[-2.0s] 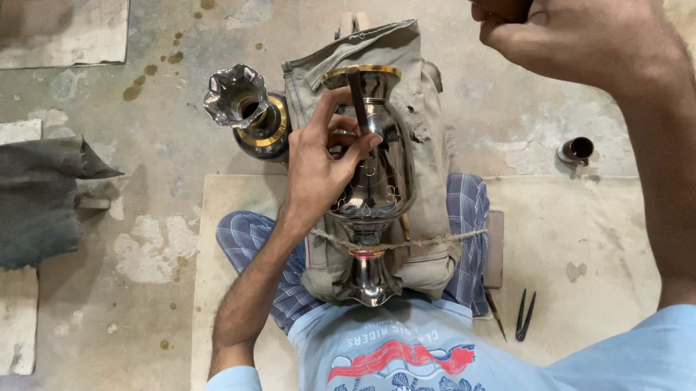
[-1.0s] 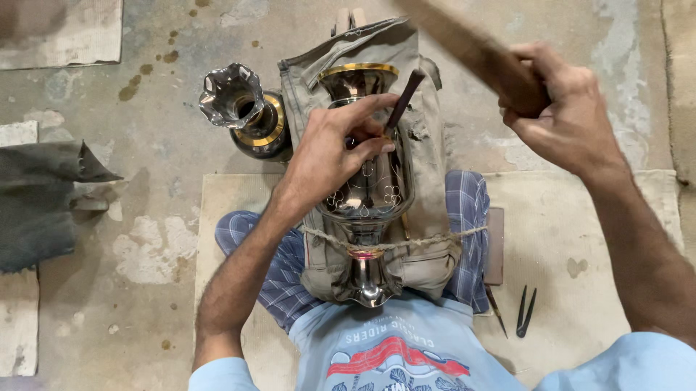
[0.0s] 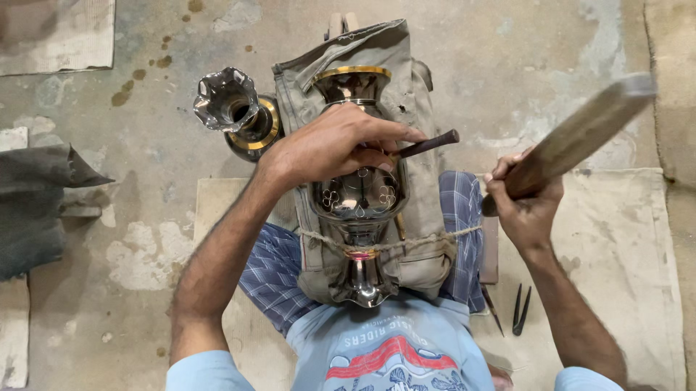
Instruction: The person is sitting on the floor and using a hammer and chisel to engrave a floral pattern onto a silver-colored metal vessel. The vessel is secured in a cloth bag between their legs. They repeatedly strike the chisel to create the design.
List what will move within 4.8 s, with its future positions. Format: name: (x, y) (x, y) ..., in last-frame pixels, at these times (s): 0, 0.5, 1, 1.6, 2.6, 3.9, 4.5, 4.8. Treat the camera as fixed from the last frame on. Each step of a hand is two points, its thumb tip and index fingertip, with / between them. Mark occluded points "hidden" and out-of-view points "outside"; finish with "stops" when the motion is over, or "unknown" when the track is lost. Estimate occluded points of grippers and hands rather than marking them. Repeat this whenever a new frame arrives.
wooden mallet stick: (568, 146) (536, 154) (495, 96) (505, 87) (491, 44) (441, 51) (417, 11) (395, 52)
dark metal chisel: (426, 144) (387, 101) (404, 121) (405, 121) (381, 109) (355, 115) (343, 123) (337, 127)
left hand: (390, 165)/(424, 136) (378, 143)/(387, 90) (378, 154)/(404, 110) (379, 155)/(405, 108) (375, 151)/(376, 105) (367, 154)/(350, 110) (367, 153)/(339, 115) (361, 156)/(332, 120)
right hand: (494, 173)/(517, 161) (475, 185)/(489, 170) (483, 158)/(498, 124) (520, 135)/(529, 94) (523, 96)/(504, 28) (498, 66)/(440, 9) (466, 50)/(427, 2) (466, 52)/(422, 4)

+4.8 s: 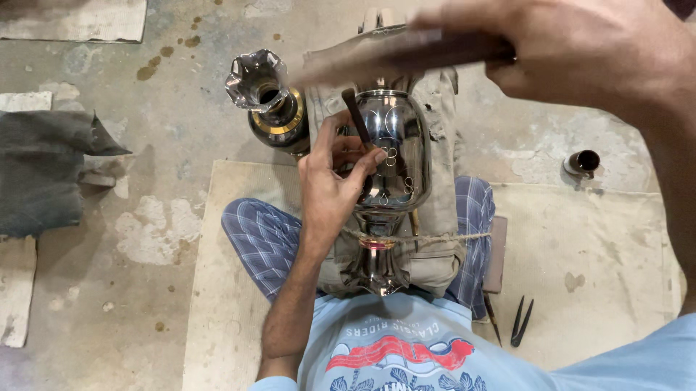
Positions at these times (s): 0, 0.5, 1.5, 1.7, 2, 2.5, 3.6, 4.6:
wooden mallet stick: (424, 52) (410, 64) (588, 153) (516, 161) (554, 165) (574, 180) (533, 214) (570, 222)
dark metal chisel: (358, 121) (348, 127) (444, 149) (445, 148) (446, 156) (448, 163) (445, 186) (420, 114)
left hand: (379, 152)/(354, 114) (379, 159)/(351, 130) (411, 173)/(445, 136) (411, 173)/(445, 137) (410, 171)/(443, 142) (410, 176)/(447, 150) (405, 190)/(439, 171) (396, 152)/(417, 109)
right hand: (496, 59)/(457, 7) (479, 50)/(418, 12) (517, 199)/(537, 179) (510, 200)/(526, 178) (507, 202)/(528, 181) (500, 212)/(524, 195) (506, 225)/(527, 216) (458, 207)/(474, 202)

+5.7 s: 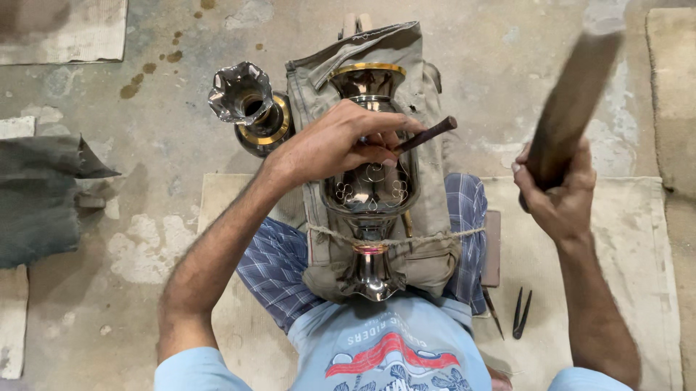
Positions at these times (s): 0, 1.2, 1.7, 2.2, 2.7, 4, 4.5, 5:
wooden mallet stick: (568, 114) (477, 136) (542, 79) (526, 61) (514, 18) (407, 22) (403, 17) (452, 15)
dark metal chisel: (424, 136) (400, 106) (416, 124) (404, 110) (371, 105) (353, 113) (356, 112) (365, 116)
left hand: (391, 158)/(425, 123) (385, 147)/(397, 98) (386, 153)/(415, 114) (383, 146)/(395, 101) (377, 143)/(366, 99) (375, 145)/(351, 112) (375, 146)/(355, 107) (380, 154)/(362, 112)
right hand: (520, 165)/(547, 133) (504, 166)/(490, 118) (533, 140)/(553, 103) (537, 125)/(545, 69) (528, 60)/(524, 1) (492, 40)/(468, 3) (490, 40)/outside (486, 50)/outside

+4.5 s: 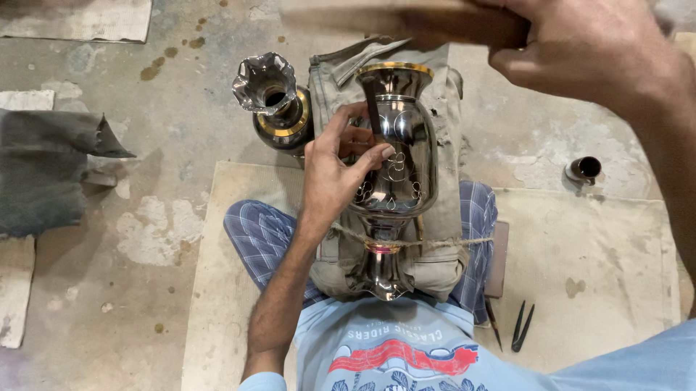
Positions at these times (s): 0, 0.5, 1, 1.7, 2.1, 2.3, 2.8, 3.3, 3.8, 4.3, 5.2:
wooden mallet stick: (430, 21) (479, 22) (456, 24) (509, 25) (483, 62) (488, 82) (483, 127) (569, 136) (474, 163) (455, 156) (521, 149)
dark metal chisel: (373, 112) (382, 117) (370, 108) (387, 107) (408, 110) (415, 111) (428, 127) (434, 145) (299, 102) (316, 115) (365, 106)
left hand: (389, 147)/(373, 106) (394, 155)/(379, 112) (388, 139)/(368, 101) (393, 146)/(381, 102) (399, 151)/(402, 106) (401, 153)/(408, 107) (401, 155)/(429, 116) (400, 164)/(437, 132) (318, 114)/(302, 86) (316, 100)/(339, 98) (376, 133)/(365, 78)
right hand: (515, 50)/(490, 5) (510, 60)/(507, 7) (528, 58)/(512, 6) (507, 59)/outside (537, 92)/(514, 35) (542, 114)/(522, 62) (514, 173)/(514, 120) (543, 167)/(577, 142) (438, 196)/(437, 176) (412, 201)/(430, 167) (436, 186)/(446, 182)

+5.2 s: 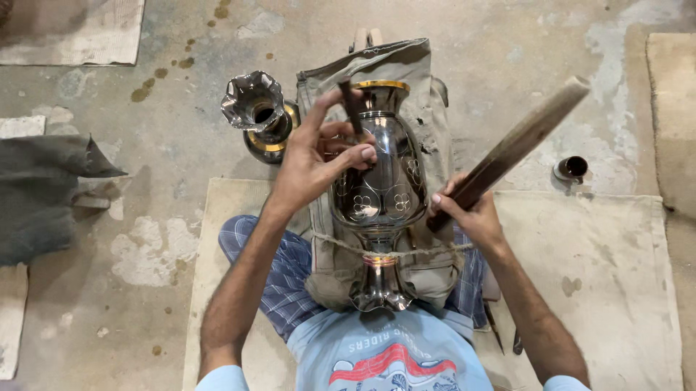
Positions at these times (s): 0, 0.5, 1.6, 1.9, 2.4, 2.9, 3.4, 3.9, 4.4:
wooden mallet stick: (509, 152) (484, 132) (500, 88) (455, 65) (447, 35) (485, 73) (514, 98) (498, 109) (510, 90)
dark metal chisel: (355, 117) (409, 119) (389, 114) (360, 123) (356, 123) (399, 116) (403, 111) (417, 117) (416, 118)
left hand: (366, 143)/(353, 91) (393, 156)/(408, 112) (387, 152)/(386, 108) (376, 151)/(357, 116) (376, 152)/(352, 117) (392, 155)/(395, 112) (390, 147)/(399, 100) (394, 154)/(414, 109) (396, 151)/(412, 107)
right hand: (429, 192)/(439, 188) (484, 184)/(503, 141) (551, 129)/(528, 72) (524, 91)/(478, 36) (525, 78)/(532, 56) (542, 118)/(522, 49) (540, 155)/(545, 97) (534, 153)/(526, 99) (553, 127)/(543, 71)

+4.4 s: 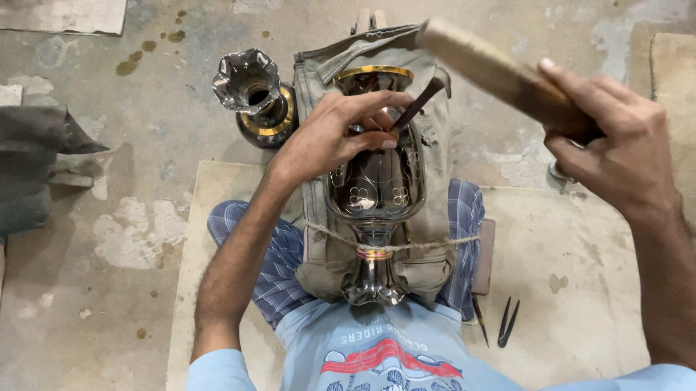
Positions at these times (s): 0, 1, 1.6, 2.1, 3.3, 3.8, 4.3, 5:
wooden mallet stick: (513, 84) hidden (342, 51) (331, 62) (336, 76) (305, 73) (377, 39) (455, 3)
dark metal chisel: (415, 108) (364, 96) (331, 119) (330, 129) (325, 141) (329, 137) (330, 123) (352, 96)
left hand: (393, 141)/(413, 96) (377, 134)/(362, 91) (363, 138)/(336, 118) (363, 142)/(334, 124) (361, 144)/(332, 132) (363, 143)/(337, 129) (362, 136)/(337, 119) (371, 129)/(355, 90)

